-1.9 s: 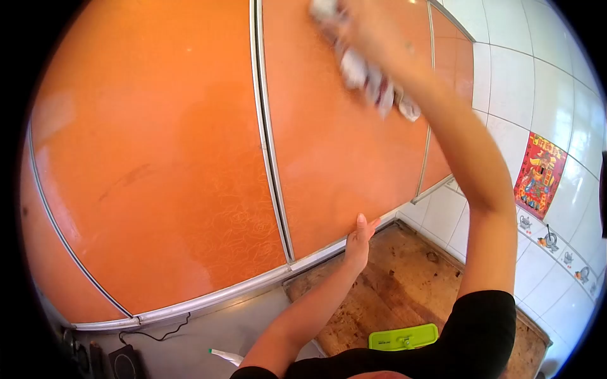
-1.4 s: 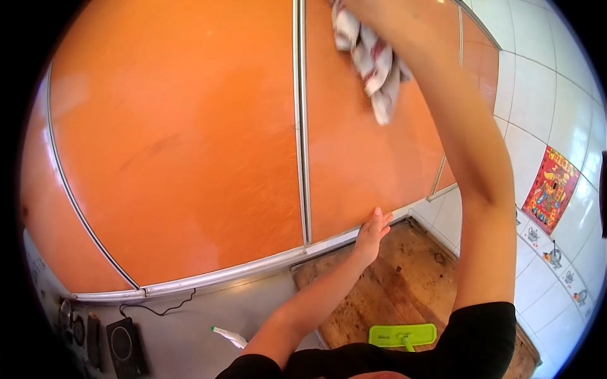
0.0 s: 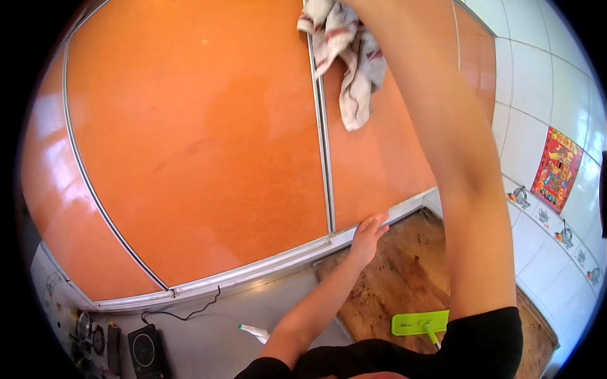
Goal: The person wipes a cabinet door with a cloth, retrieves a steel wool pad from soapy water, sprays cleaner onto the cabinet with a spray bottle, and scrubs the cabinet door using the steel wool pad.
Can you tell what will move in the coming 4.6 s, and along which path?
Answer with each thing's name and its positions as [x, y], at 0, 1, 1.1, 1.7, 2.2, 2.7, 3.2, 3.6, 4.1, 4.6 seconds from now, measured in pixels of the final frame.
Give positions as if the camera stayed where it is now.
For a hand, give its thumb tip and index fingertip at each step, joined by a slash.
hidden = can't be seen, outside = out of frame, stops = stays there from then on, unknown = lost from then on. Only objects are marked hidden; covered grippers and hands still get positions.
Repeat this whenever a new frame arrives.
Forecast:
white cloth with red stripes: [347, 55] [392, 203] [381, 215] [356, 231] [356, 237] [361, 220] [346, 225] [344, 217] [421, 202] [399, 213]
left hand: [377, 215]/[384, 209] [370, 237]/[370, 218] [367, 236]/[366, 220] [364, 237]/[365, 226] [368, 238]/[369, 226] [368, 238]/[368, 222] [364, 238]/[363, 220] [365, 240]/[363, 221] [370, 214]/[377, 205] [364, 206]/[373, 201]
right hand: outside [389, 206]/[394, 187] [367, 215]/[367, 201] [354, 240]/[348, 228] [356, 242]/[346, 232] [360, 213]/[351, 191] [349, 214]/[344, 200] [344, 204]/[343, 187] [396, 192]/[408, 175] [392, 200]/[401, 184]

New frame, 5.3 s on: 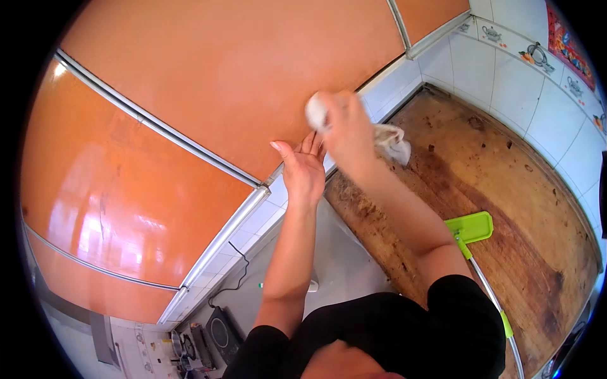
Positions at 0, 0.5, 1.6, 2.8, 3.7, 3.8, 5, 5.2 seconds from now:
white cloth with red stripes: [365, 131] [343, 131] [391, 100] [376, 105] [402, 128] [400, 125] [376, 223] [377, 234]
left hand: [270, 143]/[307, 123] [270, 144]/[306, 121] [289, 122]/[312, 108] [287, 122]/[313, 110] [309, 101]/[339, 93] [310, 100]/[341, 93] [366, 207]/[367, 200] [366, 222]/[365, 219]
right hand: [319, 122]/[320, 99] [320, 129]/[312, 107] [388, 70]/[393, 51] [365, 87]/[362, 69] [403, 95]/[399, 84] [393, 93]/[397, 75] [387, 215]/[383, 194] [388, 225]/[381, 212]

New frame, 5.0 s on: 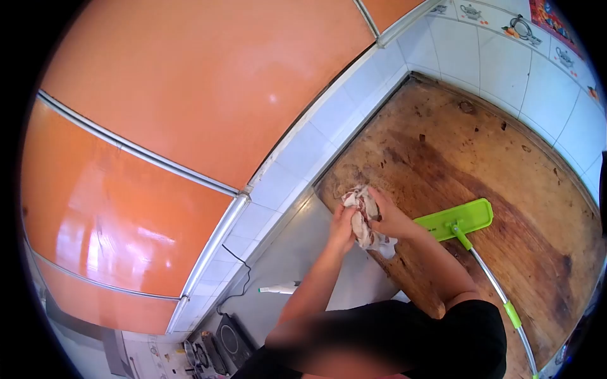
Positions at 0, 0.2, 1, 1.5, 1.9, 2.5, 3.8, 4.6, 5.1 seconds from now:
white cloth with red stripes: [366, 220] [369, 231] [382, 234] stops
steel wool pad: hidden hidden [384, 232] [399, 211] [388, 214] [441, 335] hidden hidden hidden
left hand: [353, 205]/[354, 198] [356, 220]/[355, 217] [353, 224]/[365, 219] [360, 222]/[367, 219] [384, 219]/[381, 202] [440, 341]/[452, 322] unknown
right hand: [375, 211]/[369, 190] [378, 221]/[370, 209] [393, 214]/[397, 213] [406, 202]/[401, 198] [394, 199]/[393, 192] [441, 337]/[454, 322] unknown

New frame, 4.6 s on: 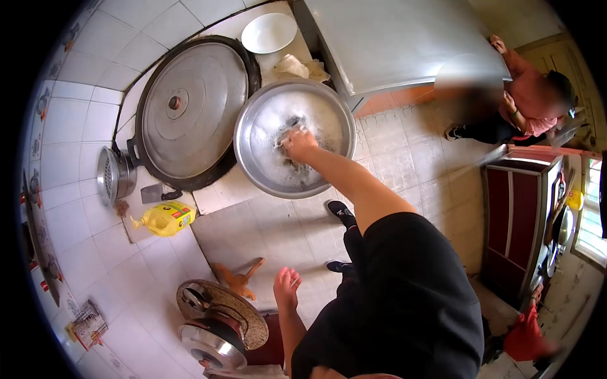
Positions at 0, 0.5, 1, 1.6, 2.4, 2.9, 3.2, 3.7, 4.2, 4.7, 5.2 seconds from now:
steel wool pad: [287, 140] [268, 140] hidden hidden outside outside outside outside stops
left hand: [286, 273]/[286, 267] [285, 282]/[284, 277] [298, 300]/[294, 293] outside/[357, 378] outside outside outside outside outside outside outside
right hand: [294, 159]/[286, 147] [261, 151]/[263, 138] [285, 139]/[284, 130] [282, 298]/[275, 293] outside outside outside outside outside outside outside

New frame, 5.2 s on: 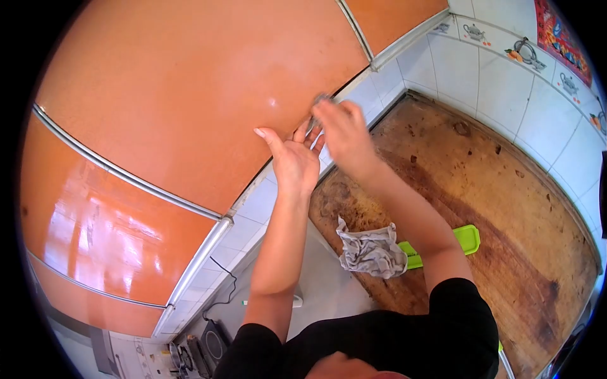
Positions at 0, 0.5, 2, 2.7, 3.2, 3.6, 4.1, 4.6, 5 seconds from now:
white cloth with red stripes: [371, 251] [371, 251] [371, 251] [371, 251] [366, 246] [307, 133] [335, 88] [282, 128] [355, 53]
steel wool pad: [321, 106] [344, 90] [336, 94] [409, 170] [438, 208] stops
left hand: [254, 129]/[297, 109] [254, 129]/[298, 109] [254, 128]/[298, 110] [255, 129]/[296, 111] [255, 129]/[300, 112] [250, 143]/[290, 113] [242, 149]/[308, 116] [243, 151]/[293, 111] [243, 146]/[307, 110]
right hand: [332, 125]/[323, 107] [344, 111]/[336, 93] [349, 108]/[340, 90] [395, 232]/[397, 224] [365, 234]/[363, 232] [306, 125]/[306, 112] [337, 90]/[330, 71] [279, 137]/[274, 116] [355, 59]/[349, 38]

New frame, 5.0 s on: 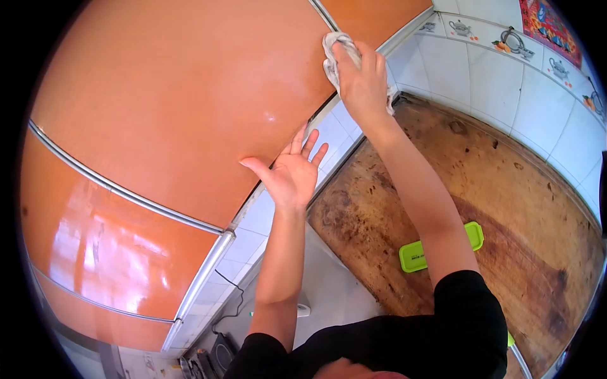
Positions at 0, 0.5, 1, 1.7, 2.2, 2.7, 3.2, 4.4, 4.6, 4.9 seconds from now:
white cloth with red stripes: [341, 62] [382, 172] [368, 156] [340, 130] [348, 121] [350, 122] [354, 122] [348, 120] [351, 120] [371, 124]
left hand: [239, 161]/[299, 122] [284, 128]/[300, 114] stops
right hand: [342, 68]/[334, 48] [368, 147]/[367, 138] [374, 109]/[363, 104] [331, 89]/[335, 90] [338, 81]/[335, 85] [342, 84]/[338, 86] [352, 87]/[345, 83] [351, 78]/[343, 79] [360, 87]/[353, 86] [371, 101]/[361, 96]

